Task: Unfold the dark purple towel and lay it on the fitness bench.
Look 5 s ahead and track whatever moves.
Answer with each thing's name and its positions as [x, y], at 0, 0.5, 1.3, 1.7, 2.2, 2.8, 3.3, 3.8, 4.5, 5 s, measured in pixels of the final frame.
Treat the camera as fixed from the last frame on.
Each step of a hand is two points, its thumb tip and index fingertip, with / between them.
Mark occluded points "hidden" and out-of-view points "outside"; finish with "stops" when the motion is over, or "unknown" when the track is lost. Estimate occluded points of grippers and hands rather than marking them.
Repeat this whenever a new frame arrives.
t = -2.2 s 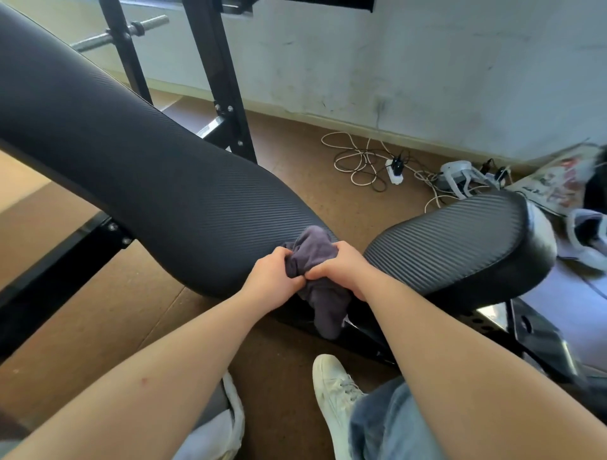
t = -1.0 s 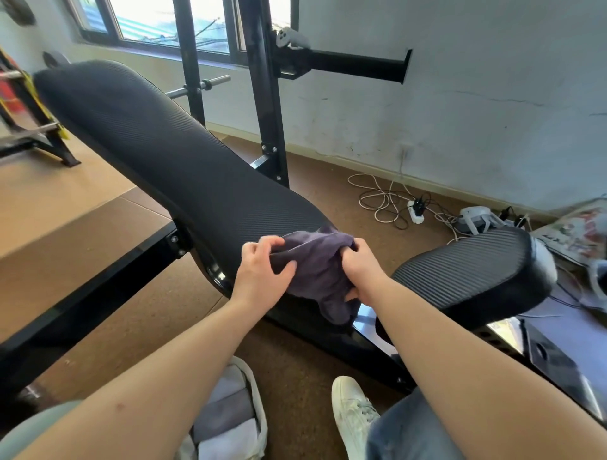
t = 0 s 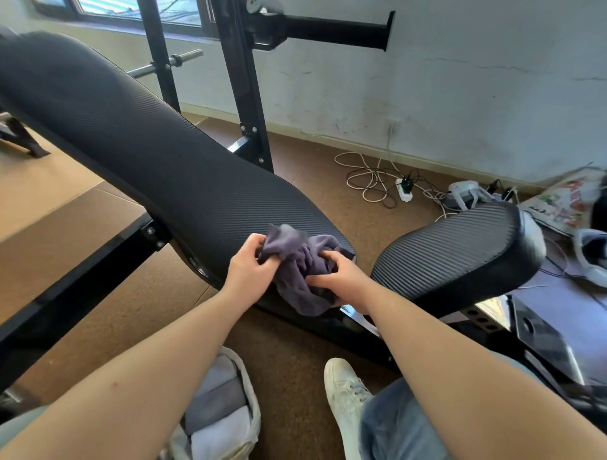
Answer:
dark purple towel: [299, 264] [275, 264] [291, 269] [279, 262] [283, 261] [283, 245] [382, 224] [474, 203] [370, 223] [256, 223]
dark purple towel: hidden hidden hidden hidden hidden [397, 303] outside outside [563, 281] [563, 281]
left hand: [279, 254]/[275, 246] [248, 258]/[226, 243] [279, 261]/[271, 244] [266, 253]/[253, 238] [280, 277]/[274, 252] [296, 205]/[287, 203] [408, 172]/[390, 176] [502, 170]/[479, 139] [387, 184]/[381, 159] [264, 150]/[248, 163]
right hand: [304, 276]/[316, 250] [296, 290]/[303, 239] [304, 310]/[315, 268] [302, 293]/[310, 277] [301, 269]/[298, 263] [354, 233]/[355, 230] [528, 186]/[529, 179] outside/[605, 160] [391, 191]/[373, 164] [263, 193]/[256, 187]

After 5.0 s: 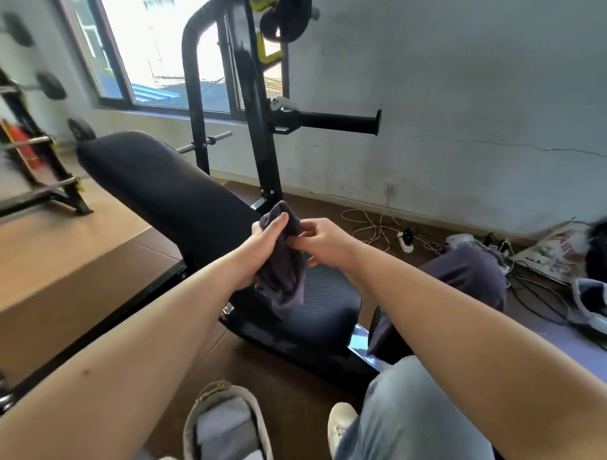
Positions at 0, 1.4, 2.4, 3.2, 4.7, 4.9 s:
dark purple towel: [282, 261] [264, 296] [246, 291] [221, 287] [243, 265] [244, 261]
left hand: [289, 212]/[276, 220] [224, 226]/[217, 209] [203, 223]/[195, 225] [80, 238]/[86, 234] [150, 184]/[153, 181] [173, 187]/[179, 186]
right hand: [288, 240]/[283, 236] [298, 256]/[287, 257] [307, 263]/[299, 260] [327, 233]/[310, 234] [304, 233]/[302, 237] [308, 236]/[307, 239]

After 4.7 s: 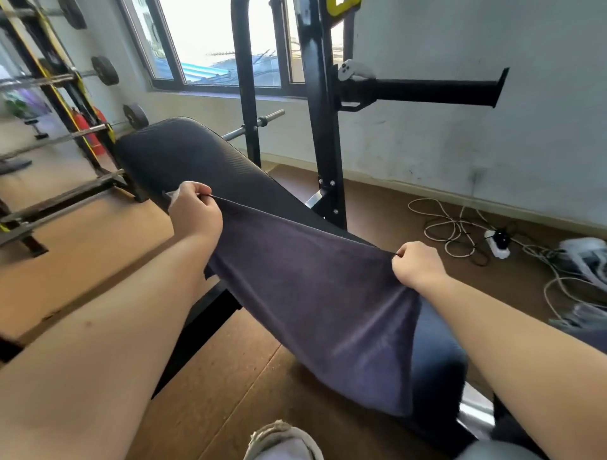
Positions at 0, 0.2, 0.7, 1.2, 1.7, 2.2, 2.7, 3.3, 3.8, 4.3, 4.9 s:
dark purple towel: [318, 304] [316, 293] [309, 274] [307, 266] [317, 275] [308, 275] [282, 272] [277, 264] [278, 266] [294, 262] [294, 254]
left hand: [199, 194]/[203, 189] [227, 193]/[234, 191] [262, 182]/[262, 163] [294, 216]/[271, 188] [307, 232]/[296, 210] [273, 235]/[268, 215] [220, 205]/[215, 188] [168, 186]/[175, 180] [224, 209]/[214, 185] [253, 206]/[245, 183] [352, 279]/[350, 254]
right hand: [398, 258]/[394, 262] [400, 258]/[396, 261] [399, 254]/[403, 253] [358, 275]/[378, 253] [355, 282]/[379, 263] [343, 259]/[362, 242] [255, 205]/[258, 186] [246, 175]/[250, 160] [227, 175]/[238, 156] [264, 184]/[281, 161] [382, 265]/[392, 248]

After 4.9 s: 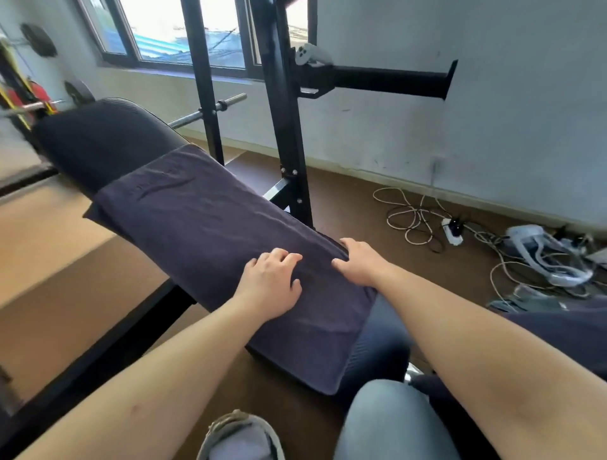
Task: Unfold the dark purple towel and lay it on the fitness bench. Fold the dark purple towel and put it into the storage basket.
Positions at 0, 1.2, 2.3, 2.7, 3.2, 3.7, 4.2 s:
dark purple towel: [242, 251] [243, 254] [208, 232] [197, 230] [190, 226] stops
left hand: [299, 277]/[298, 251] [330, 320]/[327, 327] [95, 203]/[106, 208] [77, 199]/[90, 207] [65, 198]/[78, 205] [64, 196]/[73, 202] [79, 197]/[89, 202]
right hand: [332, 261]/[345, 243] [384, 275]/[375, 272] [234, 143]/[230, 140] [202, 133]/[199, 135] [201, 133]/[203, 133] [199, 132]/[202, 133] [204, 143]/[205, 150]

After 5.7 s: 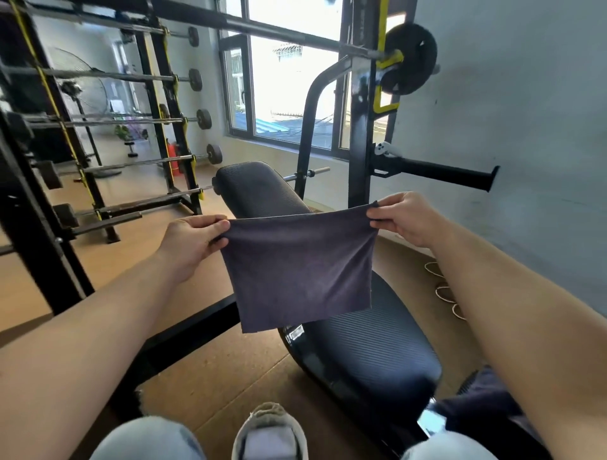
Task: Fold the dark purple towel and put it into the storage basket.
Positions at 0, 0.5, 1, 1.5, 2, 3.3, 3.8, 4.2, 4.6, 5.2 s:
dark purple towel: [302, 268] [317, 320] [310, 340] [285, 355] [282, 366] [282, 369] [282, 373] [285, 370] [292, 369] [290, 370]
left hand: [228, 220]/[228, 217] [241, 259]/[239, 260] [252, 286]/[250, 292] [259, 317]/[257, 321] [273, 326]/[275, 326] [259, 351]/[264, 342] [248, 354]/[260, 349] [258, 352]/[266, 344] [258, 352]/[270, 359] [267, 346]/[269, 340]
right hand: [366, 214]/[369, 210] [393, 260]/[392, 260] [369, 293]/[372, 296] [310, 317]/[314, 319] [279, 324]/[277, 324] [293, 335]/[287, 330] [302, 340]/[292, 339] [316, 337]/[307, 334] [314, 334]/[306, 331] [330, 338]/[317, 335]

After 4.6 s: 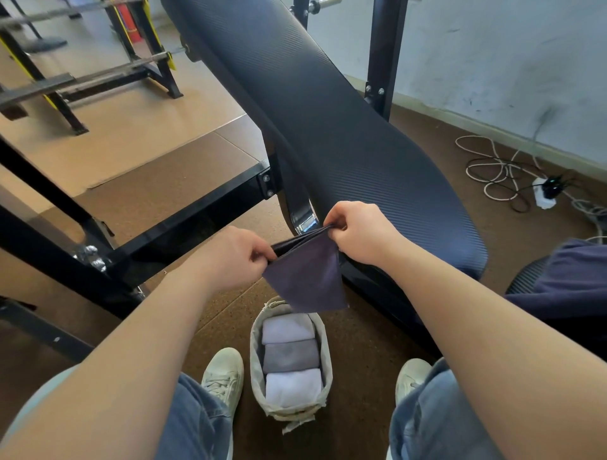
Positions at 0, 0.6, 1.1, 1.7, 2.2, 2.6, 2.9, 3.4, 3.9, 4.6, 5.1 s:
dark purple towel: [308, 270] [305, 272] [304, 252] [301, 257] [301, 239] [304, 262] [298, 250] [301, 249] [299, 254] [303, 243] [300, 242]
left hand: [261, 254]/[278, 260] [272, 245]/[274, 238] [265, 221]/[267, 218] [259, 224]/[251, 219] [266, 225]/[267, 198] [273, 242]/[273, 209] [265, 239]/[266, 225] [265, 225]/[267, 215] [260, 214]/[259, 216] [273, 228]/[269, 204] [259, 208]/[261, 189]
right hand: [335, 226]/[324, 223] [357, 230]/[339, 228] [339, 216]/[332, 211] [340, 227]/[344, 206] [335, 228]/[320, 209] [334, 236]/[322, 209] [332, 235]/[328, 223] [334, 223]/[332, 210] [325, 236]/[318, 214] [334, 228]/[336, 199] [333, 201]/[330, 206]

